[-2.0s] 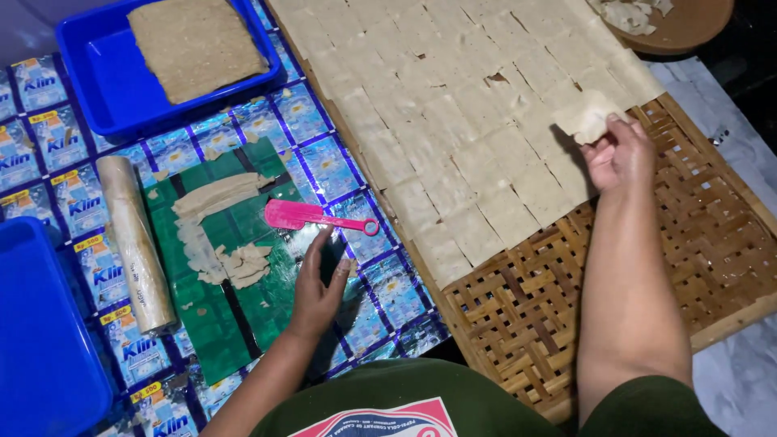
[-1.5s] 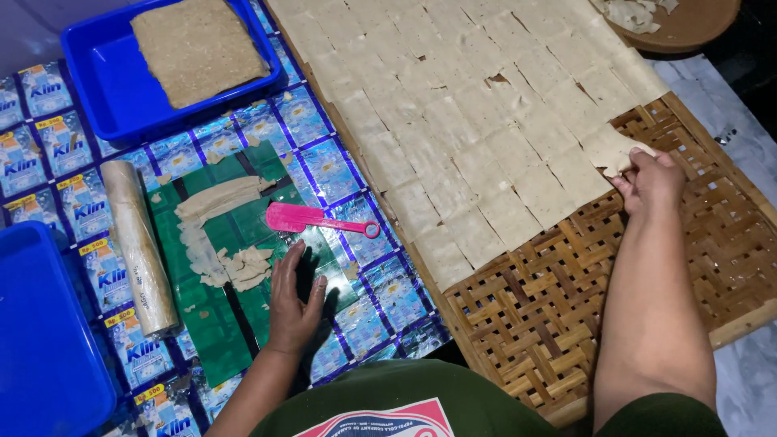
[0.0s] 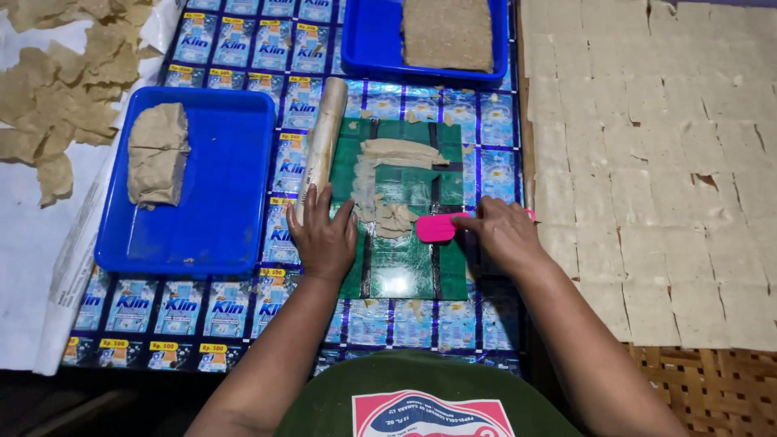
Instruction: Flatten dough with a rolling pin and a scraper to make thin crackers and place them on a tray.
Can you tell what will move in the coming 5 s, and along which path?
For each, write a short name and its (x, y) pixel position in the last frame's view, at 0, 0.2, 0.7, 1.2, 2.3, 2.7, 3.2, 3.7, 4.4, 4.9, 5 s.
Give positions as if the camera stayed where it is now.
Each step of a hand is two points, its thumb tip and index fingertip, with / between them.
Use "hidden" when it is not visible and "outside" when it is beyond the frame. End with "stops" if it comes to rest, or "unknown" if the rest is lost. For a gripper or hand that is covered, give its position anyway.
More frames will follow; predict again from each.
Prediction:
pink plastic scraper: (467, 223) (429, 213) (393, 216) (408, 198) (411, 208) (413, 209) (412, 213) (412, 209) (390, 212) (418, 166) (416, 159)
left hand: (353, 213)/(352, 203) (348, 213)/(349, 202) (340, 214)/(337, 190) (340, 215)/(339, 190) (341, 217)/(344, 195) (340, 219)/(341, 195) stops
right hand: (472, 224)/(457, 226) (446, 224)/(423, 214) (402, 225)/(384, 215) (421, 216)/(415, 192) (415, 213)/(414, 198) (416, 215)/(414, 201) (416, 216)/(415, 205) (414, 213)/(413, 204) (400, 224)/(389, 209) (421, 177)/(424, 173) (424, 171)/(417, 147)

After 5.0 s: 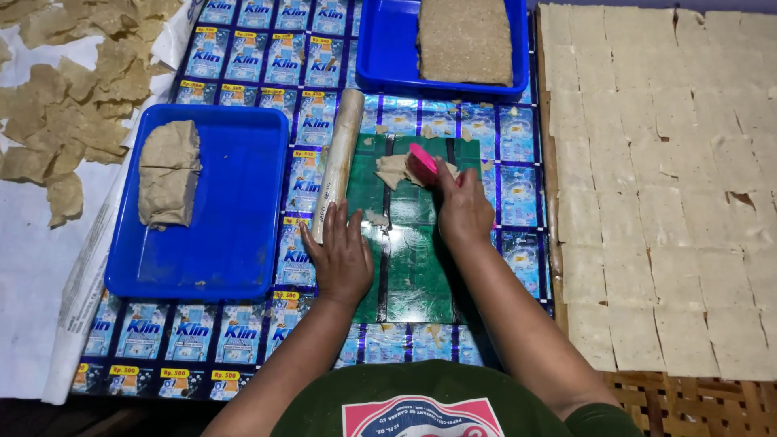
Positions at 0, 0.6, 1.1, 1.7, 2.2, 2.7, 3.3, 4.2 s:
pink plastic scraper: (441, 178) (419, 225) (487, 173) (432, 179) (423, 185) (472, 188) (478, 158) (471, 207)
batch of dough scraps: (412, 170) (420, 174) (425, 173) (420, 165) (428, 166) (436, 170) (436, 169) (438, 189)
left hand: (360, 234)/(359, 212) (354, 222)/(338, 192) (393, 174)/(397, 148) (396, 186)/(391, 156) (393, 181)/(389, 167) (421, 171)/(423, 155) (418, 171)/(413, 152) (422, 199)/(425, 172)
right hand: (447, 189)/(440, 164) (436, 241)/(410, 215) (483, 176)/(492, 173) (427, 189)/(437, 189) (421, 188)/(425, 188) (472, 194)/(469, 189) (476, 158)/(469, 156) (471, 218)/(456, 196)

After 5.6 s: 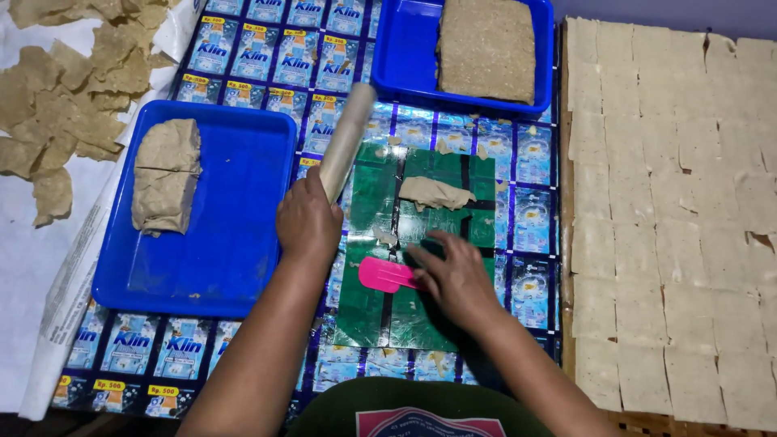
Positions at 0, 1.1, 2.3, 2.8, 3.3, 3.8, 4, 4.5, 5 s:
plastic-wrapped rolling pin: (336, 161) (431, 189) (425, 223) (427, 207) (421, 225) (407, 229) (404, 233) (440, 226) (421, 229)
left hand: (333, 210)/(313, 170) (399, 156)/(401, 132) (398, 207)/(391, 179) (397, 170)/(390, 139) (391, 219)/(386, 189) (397, 211)/(399, 184) (394, 219)/(395, 192) (441, 195)/(435, 168) (396, 201)/(394, 168)
right hand: (414, 271)/(406, 247) (479, 167)/(484, 134) (465, 214)/(485, 183) (466, 170)/(477, 142) (455, 223)/(477, 186) (429, 263)/(449, 227) (439, 271)/(442, 239) (470, 269)/(482, 238) (453, 209)/(463, 185)

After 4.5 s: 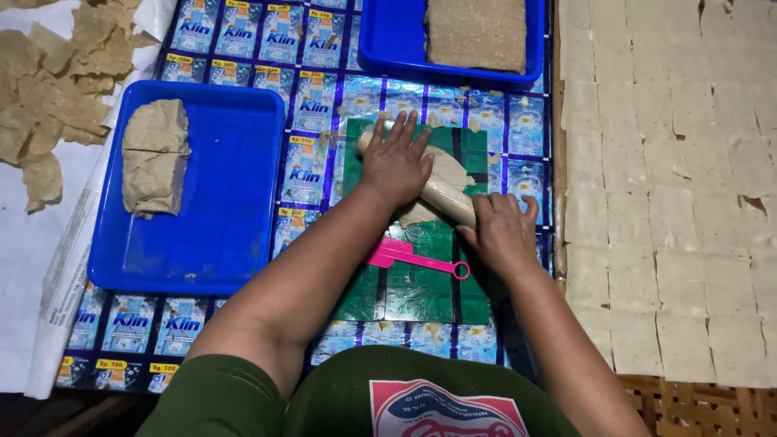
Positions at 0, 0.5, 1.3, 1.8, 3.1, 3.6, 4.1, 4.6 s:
plastic-wrapped rolling pin: (433, 188) (415, 191) (411, 193) (417, 161) (372, 182) (336, 178) (340, 171) (341, 169)
pink plastic scraper: (409, 257) (409, 257) (409, 257) (409, 257) (411, 266) (443, 257) (447, 226) (447, 181)
left hand: (433, 158)/(427, 132) (389, 164)/(386, 132) (375, 185)/(365, 152) (383, 113)/(368, 83) (355, 227)/(330, 198) (330, 220)/(314, 198) stops
right hand: (465, 232)/(475, 200) (446, 170)/(455, 148) (448, 196)/(462, 160) (458, 120)/(463, 92) (419, 276)/(414, 255) (440, 264)/(450, 265) (447, 233)/(455, 236) (448, 187)/(455, 192)

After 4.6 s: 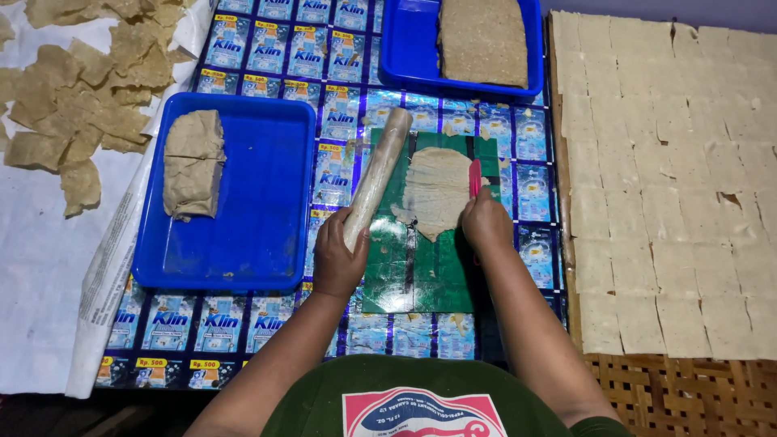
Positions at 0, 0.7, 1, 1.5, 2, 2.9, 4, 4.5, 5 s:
pink plastic scraper: (476, 194) (419, 243) (418, 222) (434, 190) (531, 214) (458, 213) (534, 183) (489, 178) (491, 183)
right hand: (473, 200)/(478, 204) (418, 254)/(425, 253) (418, 232)/(425, 232) (434, 203)/(442, 197) (531, 225)/(526, 218) (455, 226)/(449, 217) (524, 187)/(525, 185) (481, 183)/(484, 185) (483, 187)/(491, 185)

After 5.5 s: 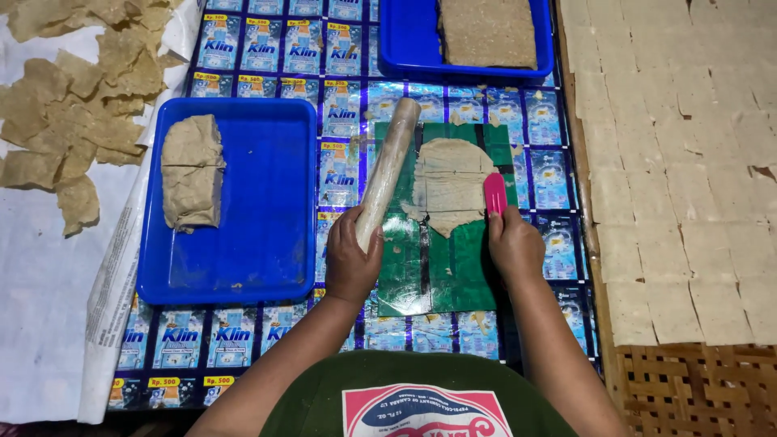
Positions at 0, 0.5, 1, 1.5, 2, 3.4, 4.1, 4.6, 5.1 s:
pink plastic scraper: (499, 212) (511, 209) (474, 256) (472, 251) (521, 217) (524, 243) stops
thin dough square: (455, 192) (455, 192) (455, 192) (455, 192) (465, 193) (463, 230) (612, 338) outside outside
left hand: (378, 229)/(363, 208) (380, 231)/(365, 210) (379, 232)/(365, 209) (380, 232)/(361, 209) (471, 229)/(460, 187) (444, 216)/(449, 211) (586, 321)/(562, 295) (606, 307)/(614, 279) (590, 309)/(593, 278)
right hand: (493, 217)/(503, 227) (508, 210)/(515, 219) (469, 259)/(474, 262) (477, 272)/(469, 237) (515, 218)/(500, 206) (497, 245)/(491, 234) (638, 352)/(639, 343) outside outside

